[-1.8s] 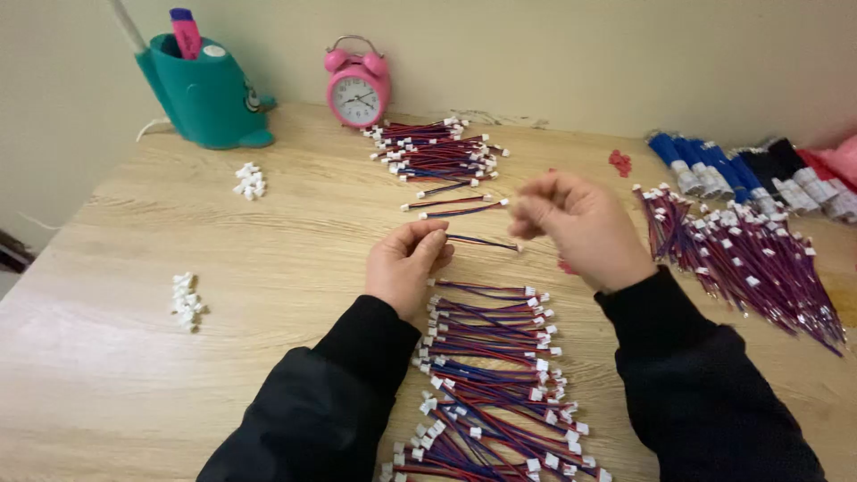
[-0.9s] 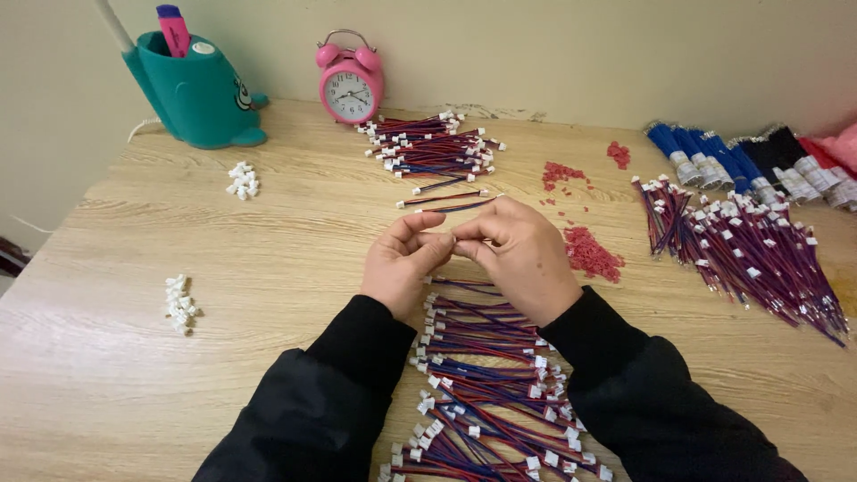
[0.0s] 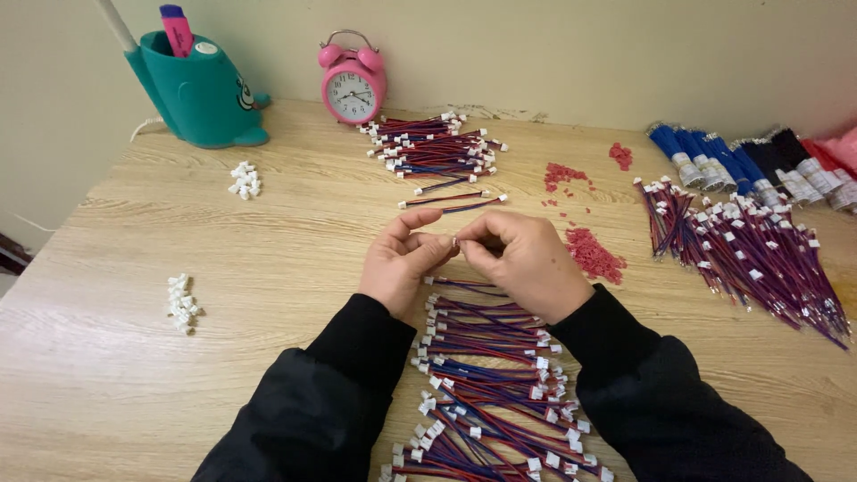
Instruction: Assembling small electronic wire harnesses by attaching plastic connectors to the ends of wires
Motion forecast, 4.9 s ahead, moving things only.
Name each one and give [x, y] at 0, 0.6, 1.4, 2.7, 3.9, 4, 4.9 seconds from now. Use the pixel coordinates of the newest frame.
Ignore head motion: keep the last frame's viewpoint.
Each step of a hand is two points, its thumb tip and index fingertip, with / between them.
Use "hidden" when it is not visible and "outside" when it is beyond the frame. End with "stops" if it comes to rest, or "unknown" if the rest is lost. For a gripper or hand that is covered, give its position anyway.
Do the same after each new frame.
red and blue wire with white connectors: [474, 244] [483, 258] [467, 282] stops
red and blue wire with white connectors: [465, 208] [465, 208] [450, 211] [479, 227] [453, 233] [457, 231] [465, 235]
left hand: [450, 239]/[437, 214] [438, 227]/[433, 206] [414, 229]/[391, 207] [432, 226]/[436, 222] [433, 225]/[431, 218] stops
right hand: [465, 247]/[458, 239] [478, 257]/[462, 246] [456, 215]/[466, 212] [542, 198]/[546, 201] [457, 231]/[452, 220] [447, 234]/[443, 224] [438, 236]/[438, 234]

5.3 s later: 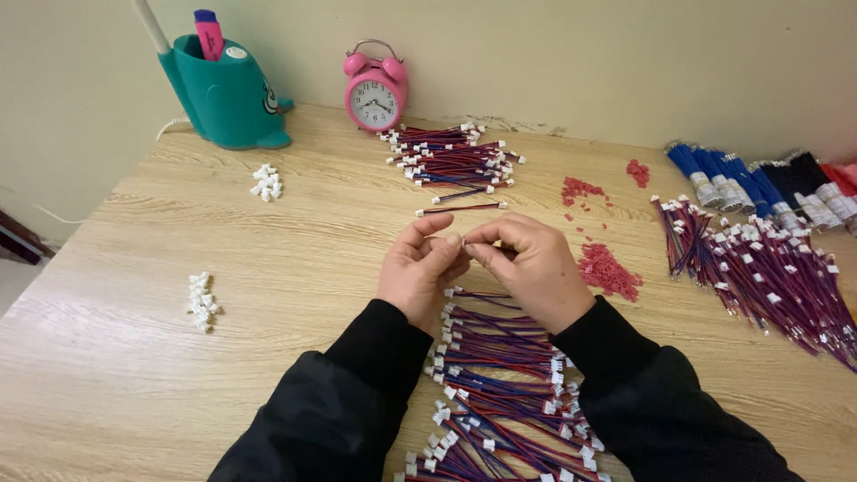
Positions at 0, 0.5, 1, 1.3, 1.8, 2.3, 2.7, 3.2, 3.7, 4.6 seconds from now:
red and blue wire with white connectors: [482, 244] [480, 243] [482, 243] [487, 246] [494, 306] [501, 296] [501, 296] [501, 296] [501, 296] hidden
red and blue wire with white connectors: [461, 209] [461, 209] [461, 209] [461, 209] [461, 209] [452, 208] [475, 238] [497, 229] [490, 221] [481, 243]
left hand: [456, 238]/[448, 222] [451, 235]/[445, 217] [451, 237]/[445, 218] [460, 239]/[452, 220] [415, 223]/[408, 208] [421, 234]/[403, 212] [440, 228]/[444, 225] [458, 246]/[461, 233] [456, 239]/[454, 230] [461, 243]/[455, 225]
right hand: [469, 245]/[464, 239] [466, 243]/[463, 237] [472, 242]/[463, 237] [477, 247]/[470, 237] [477, 301]/[468, 305] [464, 212]/[473, 206] [500, 243]/[510, 237] [582, 225]/[588, 223] [583, 194]/[590, 196] [471, 244]/[468, 242]

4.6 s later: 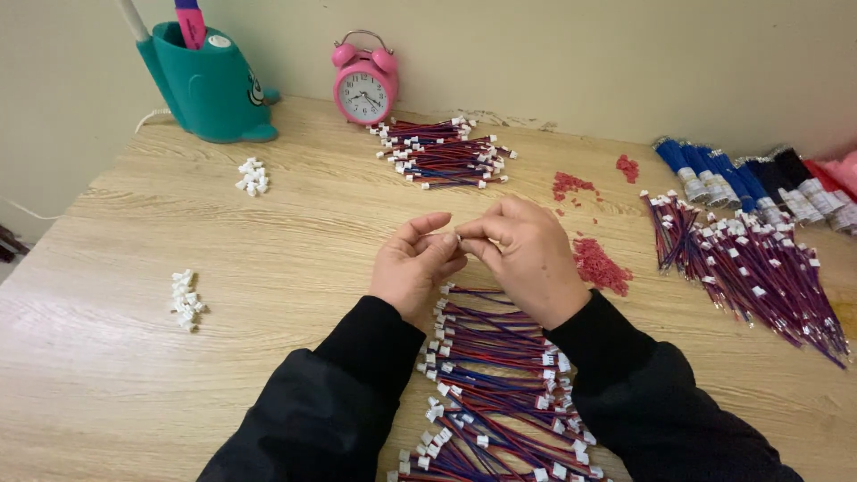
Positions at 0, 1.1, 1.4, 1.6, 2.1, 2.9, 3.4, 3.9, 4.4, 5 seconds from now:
red and blue wire with white connectors: [471, 238] [485, 242] [488, 246] [485, 292] [495, 291] stops
red and blue wire with white connectors: hidden hidden hidden hidden hidden [461, 225] [458, 229] [489, 231] stops
small bunch of red and blue wires: hidden [449, 177] [449, 177] [449, 177] [440, 185] [454, 209] [456, 202] stops
left hand: [451, 238]/[445, 220] [461, 243]/[455, 220] [459, 242]/[448, 214] [435, 228]/[426, 208] [434, 237]/[424, 209] [421, 245]/[408, 208] [418, 241]/[403, 208] [437, 229]/[440, 226] [438, 231]/[441, 226] [443, 234]/[444, 228]
right hand: [462, 239]/[459, 237] [474, 246]/[467, 240] [480, 249]/[470, 241] [479, 278]/[467, 282] [463, 191]/[465, 180] [476, 235]/[482, 227] [470, 229]/[476, 223] [539, 191]/[541, 192] [580, 225]/[585, 229] [577, 215]/[579, 214]

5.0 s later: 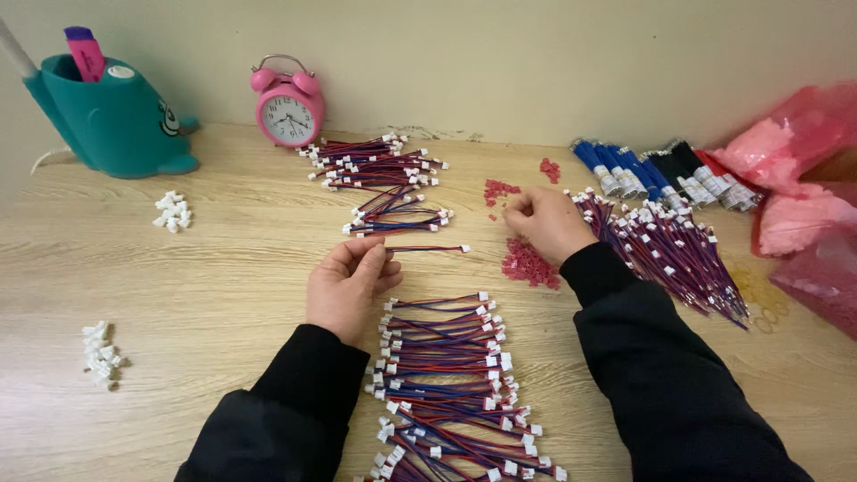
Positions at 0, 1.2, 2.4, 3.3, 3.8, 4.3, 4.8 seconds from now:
red and blue wire with white connectors: [424, 248] [406, 248] [409, 251] [416, 252] [421, 253] [437, 300] [437, 300]
left hand: [380, 251]/[381, 244] [386, 254]/[390, 243] [389, 257]/[377, 240] [387, 255]/[373, 240] [392, 256]/[374, 231] [355, 248]/[337, 226] [356, 240]/[340, 227]
right hand: [507, 219]/[509, 217] [411, 247]/[404, 234] [393, 254]/[385, 248] [398, 255]/[390, 252] [405, 257]/[394, 249] [410, 232]/[409, 224] [424, 216]/[428, 216]

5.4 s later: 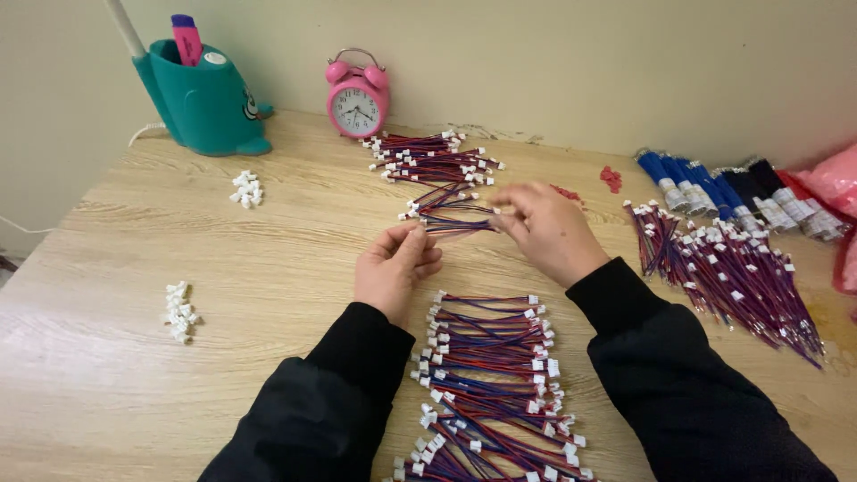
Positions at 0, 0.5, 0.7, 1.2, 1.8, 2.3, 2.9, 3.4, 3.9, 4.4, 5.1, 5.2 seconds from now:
red and blue wire with white connectors: [458, 230] [481, 229] [480, 231] [479, 235] [458, 237] [454, 238] [456, 236] [452, 237] [486, 297] stops
red and blue wire with white connectors: hidden hidden hidden hidden hidden hidden hidden hidden [461, 230] [436, 237] [483, 243] [488, 242]
left hand: [421, 233]/[422, 227] [434, 243]/[434, 231] [432, 241]/[435, 231] [429, 239]/[435, 231] [439, 243]/[441, 235] [445, 246]/[441, 236] [445, 248]/[437, 236] [444, 247]/[436, 230] [423, 237]/[412, 215] [412, 247]/[390, 217] [432, 238]/[436, 235] [432, 239]/[436, 232]
right hand: [493, 219]/[490, 205] [567, 222]/[569, 219] [548, 218]/[556, 217] [557, 204]/[559, 205] [466, 252]/[464, 224] [458, 248]/[452, 237] [449, 251]/[454, 246] [461, 255]/[455, 244] [473, 271]/[462, 272] [452, 236]/[456, 229] [562, 206]/[559, 200] [563, 215]/[556, 210]

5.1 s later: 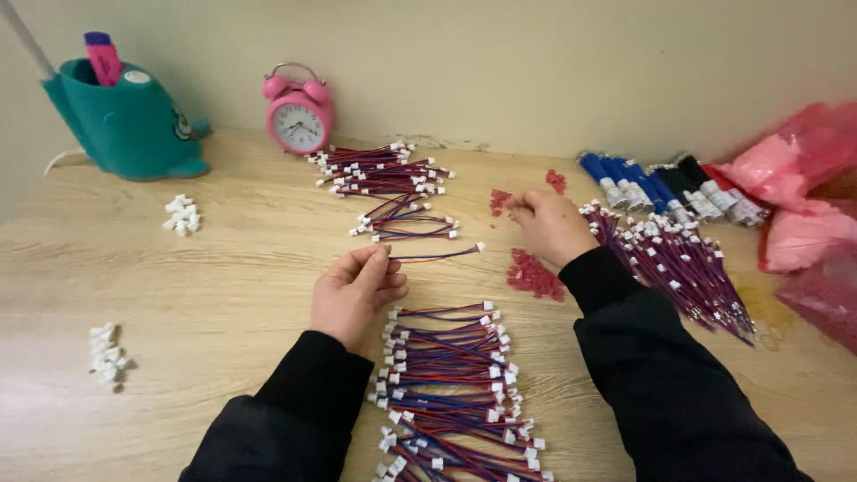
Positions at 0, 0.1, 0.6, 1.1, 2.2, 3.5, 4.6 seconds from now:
red and blue wire with white connectors: [434, 256] [438, 254] [435, 248] [408, 250] [431, 248] [426, 259] [445, 309]
left hand: [383, 253]/[387, 250] [382, 255]/[387, 247] [383, 257]/[384, 248] [382, 256]/[383, 246] [391, 257]/[381, 242] [396, 264]/[385, 242] [372, 263]/[350, 232]
right hand: [510, 212]/[507, 206] [512, 220]/[505, 215] [491, 219]/[496, 225] [421, 253]/[420, 233] [409, 265]/[405, 250] [411, 265]/[403, 261] [400, 236]/[407, 229]

